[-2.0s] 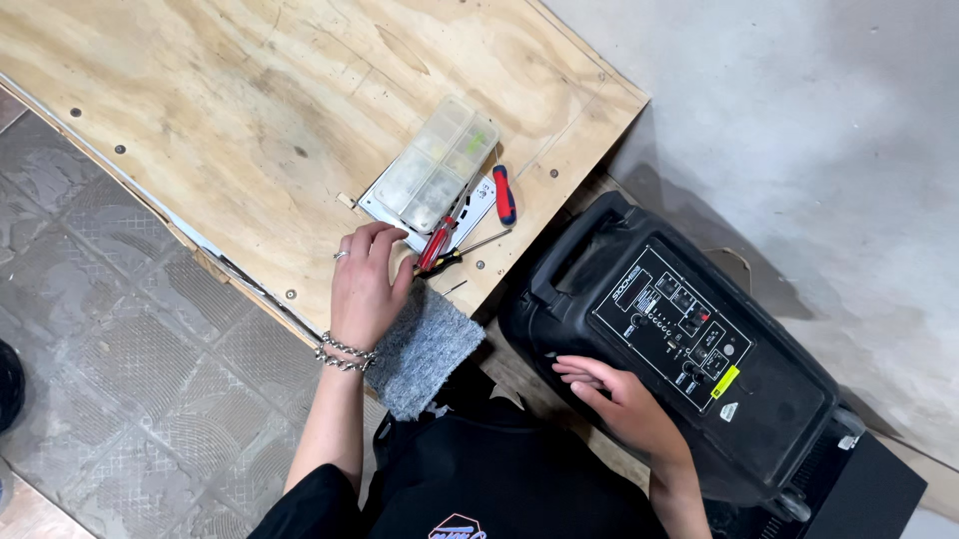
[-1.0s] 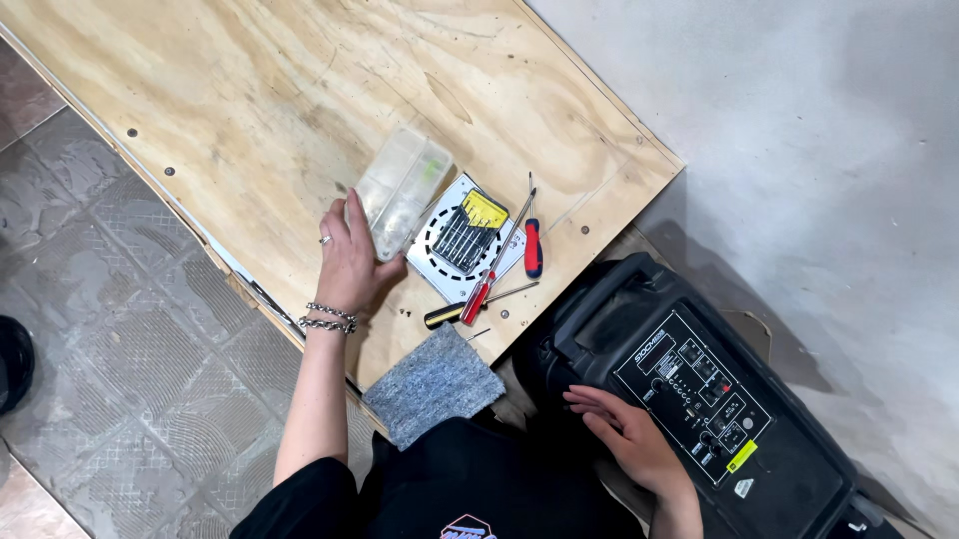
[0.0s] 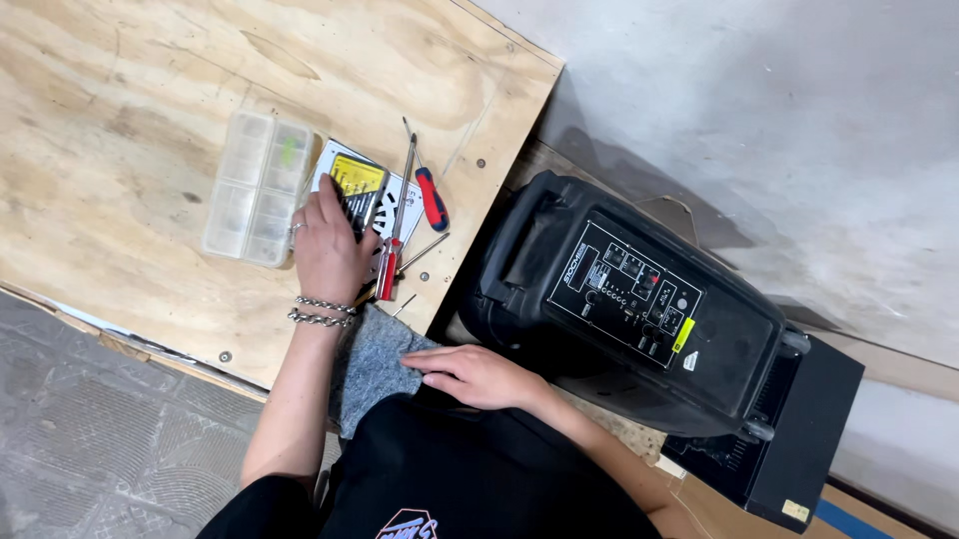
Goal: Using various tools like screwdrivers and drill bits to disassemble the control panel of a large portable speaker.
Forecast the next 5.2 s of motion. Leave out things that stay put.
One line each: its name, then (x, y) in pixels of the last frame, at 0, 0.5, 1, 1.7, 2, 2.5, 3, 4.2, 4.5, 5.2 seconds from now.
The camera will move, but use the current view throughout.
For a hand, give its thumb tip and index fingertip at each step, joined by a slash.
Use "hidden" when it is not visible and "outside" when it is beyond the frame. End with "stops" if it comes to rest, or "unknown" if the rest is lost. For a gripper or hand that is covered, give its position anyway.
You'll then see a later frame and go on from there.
black and yellow precision screwdriver case: (351, 198) (370, 217) (613, 361) (713, 390) (713, 360) (722, 341) (723, 338) (720, 342) (722, 344) (705, 327)
left hand: (369, 228)/(326, 177) (383, 264)/(342, 201) (580, 395)/(607, 334) (669, 394)/(725, 361) (663, 359)/(711, 314) (678, 341)/(724, 304) (691, 356)/(729, 312) (724, 383)/(762, 331) (729, 384)/(765, 334) (714, 346)/(764, 284)
right hand: (423, 375)/(400, 359) (482, 387)/(461, 353) (647, 429)/(648, 397) (695, 414)/(729, 361) (696, 385)/(733, 337) (721, 374)/(763, 330) (722, 377)/(766, 332) (725, 364)/(730, 342) (726, 363)/(733, 347) (737, 366)/(741, 347)

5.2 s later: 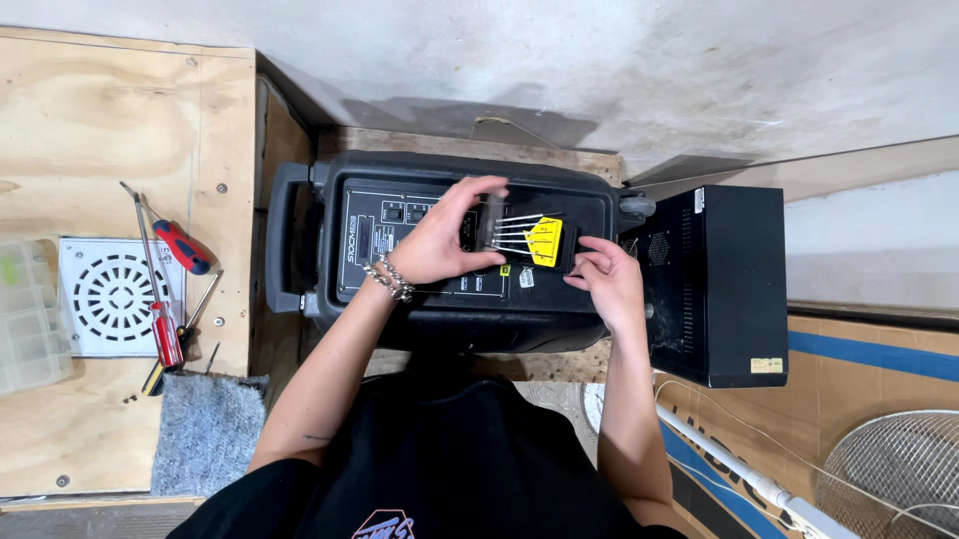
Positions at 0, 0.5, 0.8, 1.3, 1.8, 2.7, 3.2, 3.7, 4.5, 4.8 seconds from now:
clear plastic case lid: (489, 222) (422, 228) (415, 225) stops
left hand: (502, 263)/(507, 180) (419, 265)/(405, 179) (492, 268)/(501, 217) (500, 268)/(520, 216) (498, 272)/(521, 216) (499, 272)/(520, 215) (499, 271)/(513, 219) (496, 260)/(511, 232) (496, 262)/(500, 206) (394, 328)/(388, 283)
right hand: (578, 264)/(579, 242) (557, 260)/(566, 218) (533, 275)/(540, 201) (537, 273)/(547, 214) (548, 275)/(545, 212) (546, 281)/(548, 214) (540, 279)/(544, 227) (541, 276)/(542, 231) (539, 276)/(543, 232) (507, 286)/(504, 247)

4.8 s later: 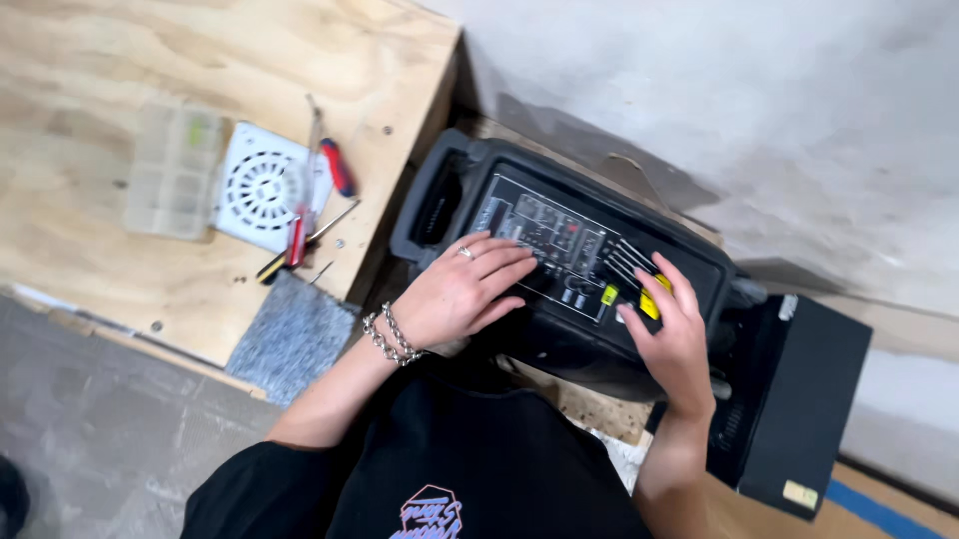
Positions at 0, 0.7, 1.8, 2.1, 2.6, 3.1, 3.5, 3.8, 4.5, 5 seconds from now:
clear plastic case lid: (542, 231) (542, 231) (542, 231) (542, 231) (542, 231) (566, 235) (548, 225) (557, 230) (674, 249) (685, 281)
thin precision screwdriver: (321, 273) (311, 276) (482, 277) (551, 282) (639, 289) (621, 280) (615, 274) (618, 275) hidden hidden
left hand: (526, 303)/(534, 262) (326, 301)/(314, 310) (468, 265)/(463, 265) (616, 278)/(610, 272) (631, 275)/(627, 272) (566, 246)/(579, 229) (578, 277)/(597, 256) (537, 257)/(578, 222) (634, 271)/(658, 242) (635, 262)/(663, 246)
right hand: (620, 306)/(635, 270) (551, 321)/(552, 295) (634, 332)/(644, 308) (663, 343)/(678, 325) (646, 302)/(647, 295) (648, 302)/(641, 296) (643, 298)/(633, 291) (649, 303)/(645, 291) (636, 306)/(660, 269) (695, 302)/(732, 271)

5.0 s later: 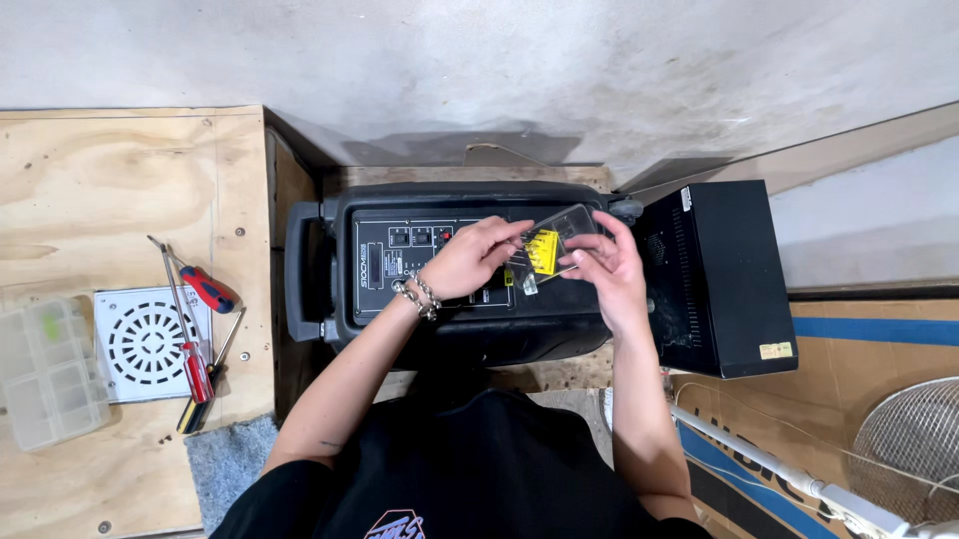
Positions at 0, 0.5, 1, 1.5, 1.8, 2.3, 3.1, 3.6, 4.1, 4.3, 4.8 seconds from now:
black and yellow precision screwdriver case: (529, 250) (524, 244) (524, 246) (522, 246) (523, 245) (521, 244) (527, 246) (523, 247) (511, 252) (489, 257) (397, 256)
clear plastic case lid: (562, 243) (525, 243) hidden hidden hidden hidden hidden hidden hidden hidden hidden
left hand: (509, 248)/(526, 222) (502, 215)/(513, 204) (489, 222)/(499, 208) (487, 221)/(491, 211) (486, 228)/(491, 215) (493, 274)/(484, 217) (494, 275)/(494, 211) (490, 281)/(485, 214) (477, 295)/(462, 221) (451, 302)/(435, 235) (314, 388)/(277, 342)
right hand: (577, 256)/(594, 215) (548, 280)/(563, 225) (544, 281)/(551, 225) (541, 277)/(548, 224) (540, 278)/(548, 222) (550, 256)/(566, 221) (569, 245)/(567, 224) (567, 247)/(563, 227) (555, 244)/(548, 225) (532, 246)/(523, 223) (404, 215)/(388, 198)

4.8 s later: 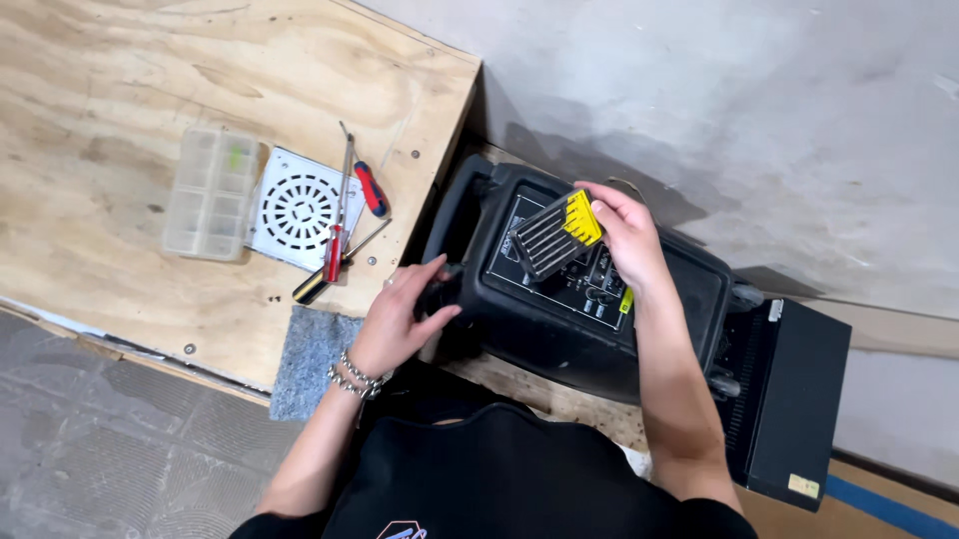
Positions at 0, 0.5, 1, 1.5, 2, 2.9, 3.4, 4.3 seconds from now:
black and yellow precision screwdriver case: (556, 235) (436, 167) (416, 157) (405, 152) stops
long screwdriver with translucent red handle: (340, 214) (340, 214) (340, 214) (340, 214) (346, 218) (716, 318) (740, 335) (710, 319)
left hand: (455, 311)/(445, 257) (350, 355)/(339, 324) (327, 340)/(319, 312) (328, 337)/(326, 311) (333, 346)/(331, 318) (488, 305)/(498, 283) (631, 317)/(648, 316) (623, 323)/(633, 324)
right hand: (594, 203)/(583, 183) (437, 126)/(417, 123) (407, 115)/(390, 115) (372, 155)/(362, 149) (344, 256)/(331, 258) (716, 328)/(732, 325) (769, 339)/(770, 326) (731, 317)/(731, 301)

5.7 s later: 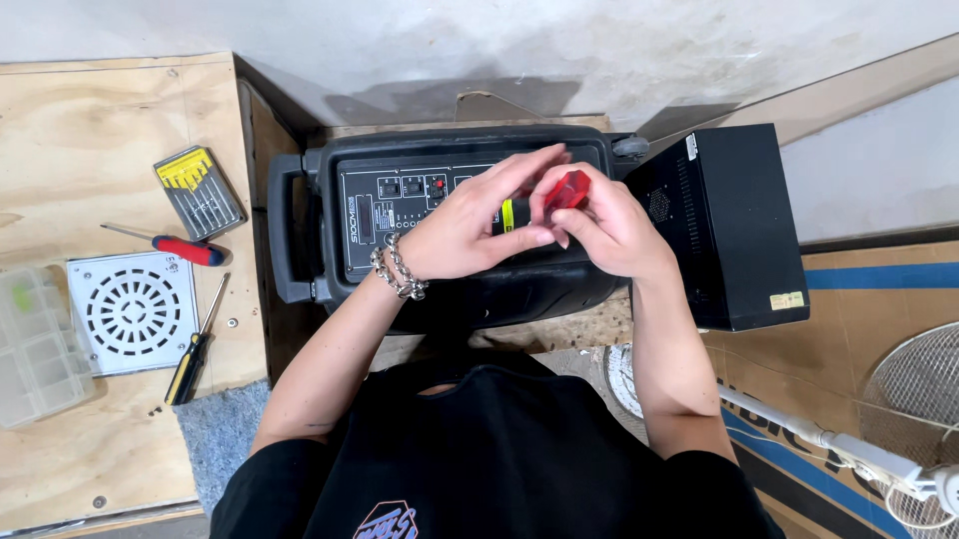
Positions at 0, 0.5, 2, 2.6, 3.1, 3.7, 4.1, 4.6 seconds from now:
long screwdriver with translucent red handle: (560, 196) (553, 205) (555, 223) (550, 227) (547, 230) (550, 242) (550, 248) hidden
left hand: (552, 233)/(565, 154) (516, 251)/(513, 252) (517, 257)/(519, 256) (493, 312)/(495, 261) stops
right hand: (554, 211)/(536, 188) (562, 201)/(548, 183) (555, 199)/(565, 186) (545, 262)/(564, 270) (561, 225)/(599, 233) (568, 232)/(608, 249) (568, 240)/(604, 269) (556, 248)/(556, 249)

